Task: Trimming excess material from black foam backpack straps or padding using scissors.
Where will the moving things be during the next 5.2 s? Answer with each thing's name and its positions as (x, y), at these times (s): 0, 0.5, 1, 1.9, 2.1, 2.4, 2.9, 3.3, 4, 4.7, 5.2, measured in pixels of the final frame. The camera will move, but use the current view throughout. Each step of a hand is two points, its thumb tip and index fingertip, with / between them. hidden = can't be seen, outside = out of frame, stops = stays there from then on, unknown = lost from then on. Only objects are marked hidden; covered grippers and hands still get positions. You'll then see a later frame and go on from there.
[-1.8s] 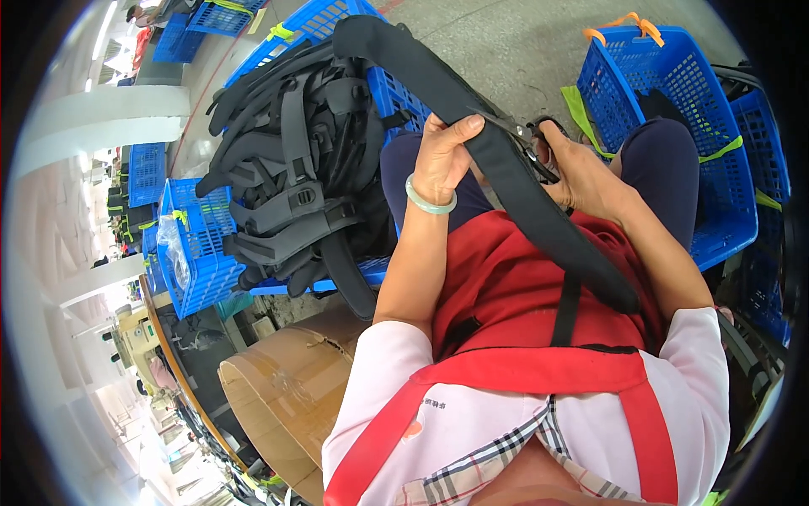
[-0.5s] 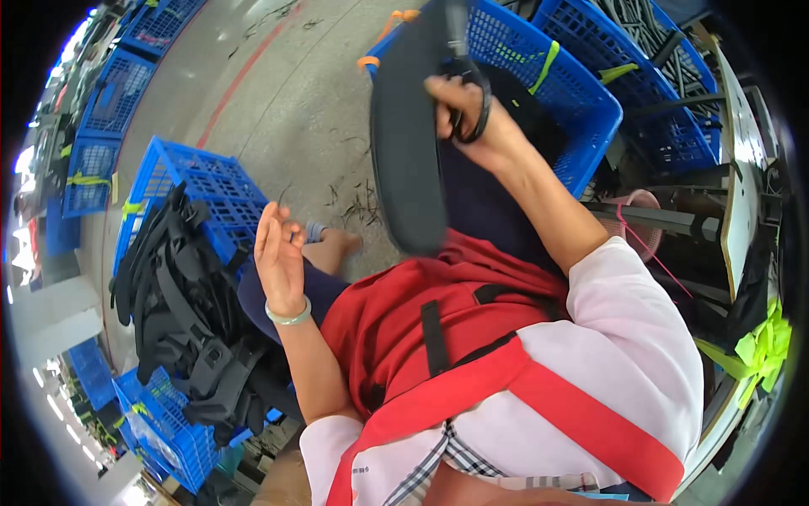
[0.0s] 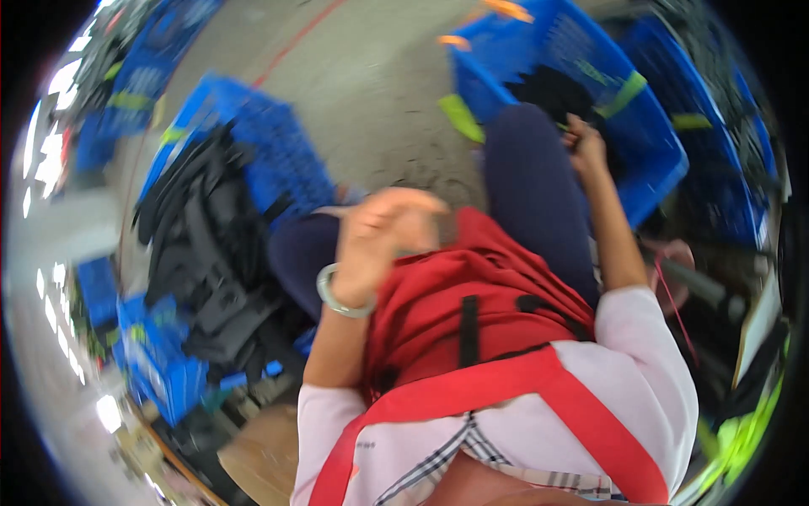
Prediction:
black-handled scissors: (568, 130) (524, 51) (479, 62) (447, 67) (449, 70) (455, 59) (463, 59) (458, 64) (412, 126) (398, 141) (386, 155)
curved black foam strap: hidden hidden hidden hidden hidden hidden (234, 408) (234, 386) (206, 350) (307, 153) (300, 159)
bunch of gray straps with buckles: (209, 272) (209, 272) (193, 230) (222, 213) (231, 247) (233, 249) (216, 241) stops
left hand: (409, 223)/(430, 214) outside (210, 183)/(198, 164) (225, 230)/(222, 208) (245, 270)/(236, 247) (255, 270)/(239, 249) (241, 375)/(236, 396) (240, 362)/(246, 353) (189, 355)/(186, 336) (300, 141)/(307, 127) (300, 155)/(287, 147)
right hand: (575, 115)/(575, 120) (508, 61)/(512, 66) (469, 79)/(476, 82) (445, 91)/(449, 85) (449, 92)/(451, 85) (459, 84)/(461, 76) (466, 79)/(470, 75) (463, 83)/(470, 83) (404, 151)/(412, 148) (390, 190)/(403, 176) (398, 203)/(404, 178)

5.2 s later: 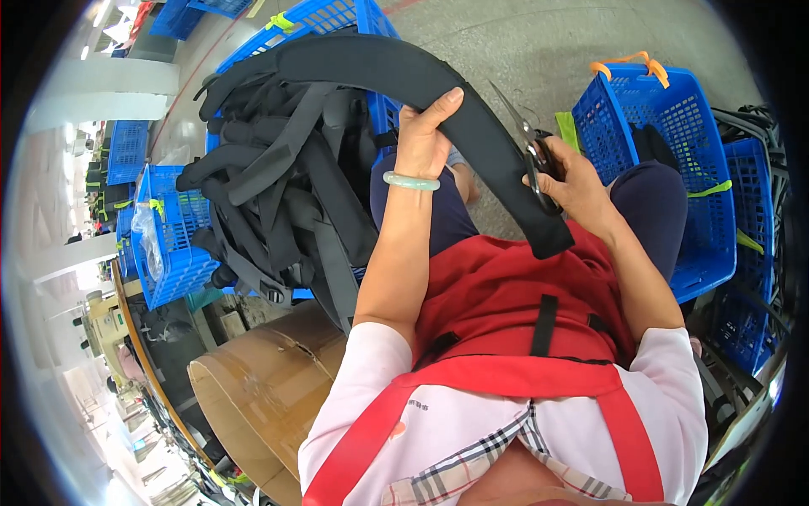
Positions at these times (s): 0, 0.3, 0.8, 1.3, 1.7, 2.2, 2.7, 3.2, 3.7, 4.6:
black-handled scissors: (530, 137) (524, 143) (523, 146) (527, 145) (523, 139) (528, 144) (537, 137) (602, 133) (588, 166) (639, 216)
curved black foam strap: (449, 99) (457, 100) (459, 101) (449, 95) (459, 101) (463, 102) (459, 93) (558, 182) (541, 219) (550, 248)
left hand: (455, 94)/(444, 81) (466, 102)/(456, 88) (471, 110)/(464, 93) (465, 100)/(456, 86) (482, 115)/(474, 102) (485, 115)/(476, 101) (492, 115)/(482, 101) (555, 188)/(553, 175) (557, 171)/(563, 157) (588, 222)/(594, 210)
right hand: (524, 184)/(534, 165) (515, 195)/(534, 156) (516, 184)/(531, 159) (518, 179)/(534, 157) (512, 178)/(533, 147) (518, 187)/(535, 151) (524, 173)/(543, 148) (569, 148)/(575, 146) (573, 202)/(586, 191) (644, 269)/(668, 234)

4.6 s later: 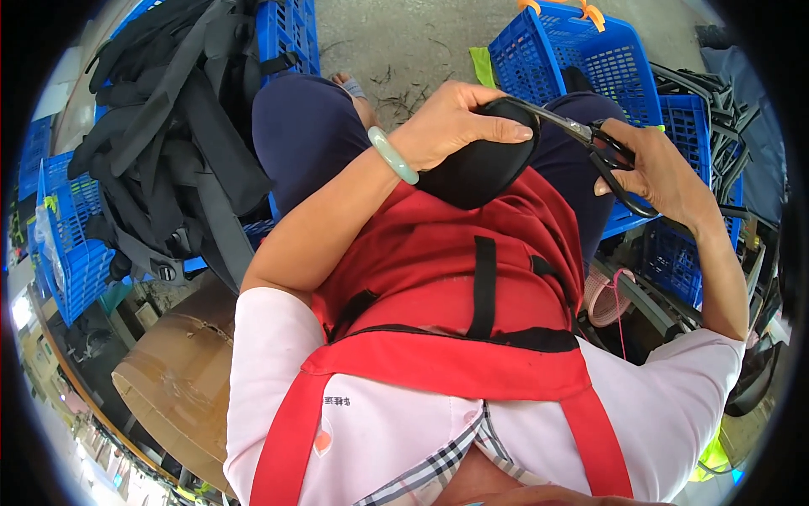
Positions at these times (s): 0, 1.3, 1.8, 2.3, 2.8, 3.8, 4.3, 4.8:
black-handled scissors: (585, 134) (594, 141) (595, 87) (483, 69) (468, 92) (459, 94) (463, 97) (454, 88)
curved black foam strap: (478, 167) (492, 198) (502, 122) outside outside outside (364, 8) (354, 4)
left hand: (526, 136)/(531, 125) (542, 183)/(542, 165) (483, 96)/(484, 79) (414, 47)/(407, 26) (412, 62)/(405, 41) (409, 62)/(397, 40) (390, 49)/(387, 29) (397, 56)/(392, 34)
right hand: (596, 190)/(619, 157) (630, 183)/(647, 145) (570, 98)/(580, 96) (468, 115)/(473, 86) (465, 161)/(480, 118) (452, 161)/(474, 112) (458, 145)/(477, 120) (448, 152)/(473, 104)

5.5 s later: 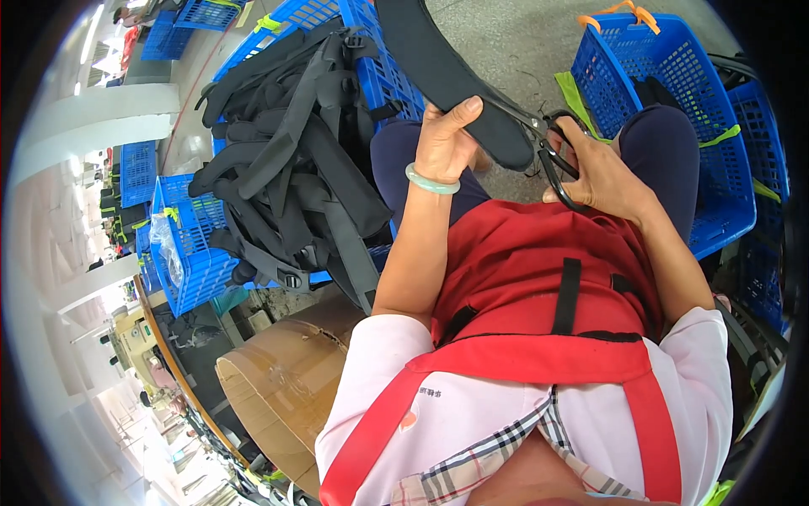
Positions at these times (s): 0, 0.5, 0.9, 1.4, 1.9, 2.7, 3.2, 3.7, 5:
curved black foam strap: (434, 66) (432, 64) (429, 66) (433, 69) (432, 66) (443, 68) (455, 77) (451, 74) (464, 69)
left hand: (479, 103)/(469, 88) (480, 102)/(470, 88) (478, 100)/(465, 86) (467, 98)/(459, 85) (480, 109)/(471, 87) (479, 96)/(472, 84) (480, 102)/(473, 85) (487, 107)/(480, 89) (478, 102)/(475, 107)
right hand: (547, 190)/(559, 142) (541, 183)/(556, 140) (539, 177)/(554, 146) (547, 168)/(558, 146) (545, 167)/(551, 141) (540, 158)/(548, 137) (549, 173)/(557, 138) (537, 169)/(548, 142) (561, 160)/(562, 142)

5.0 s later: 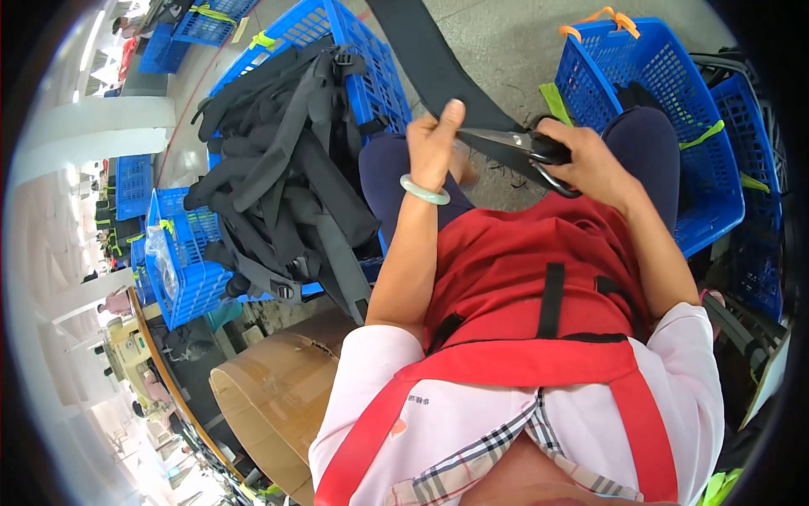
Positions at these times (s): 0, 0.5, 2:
black-handled scissors: (525, 142) (573, 135) (543, 157)
curved black foam strap: (445, 82) (442, 120) (438, 105)
left hand: (460, 113)/(457, 118) (440, 106)/(435, 94) (477, 135)/(470, 111)
right hand: (540, 164)/(541, 146) (556, 162)/(559, 153) (568, 189)/(559, 154)

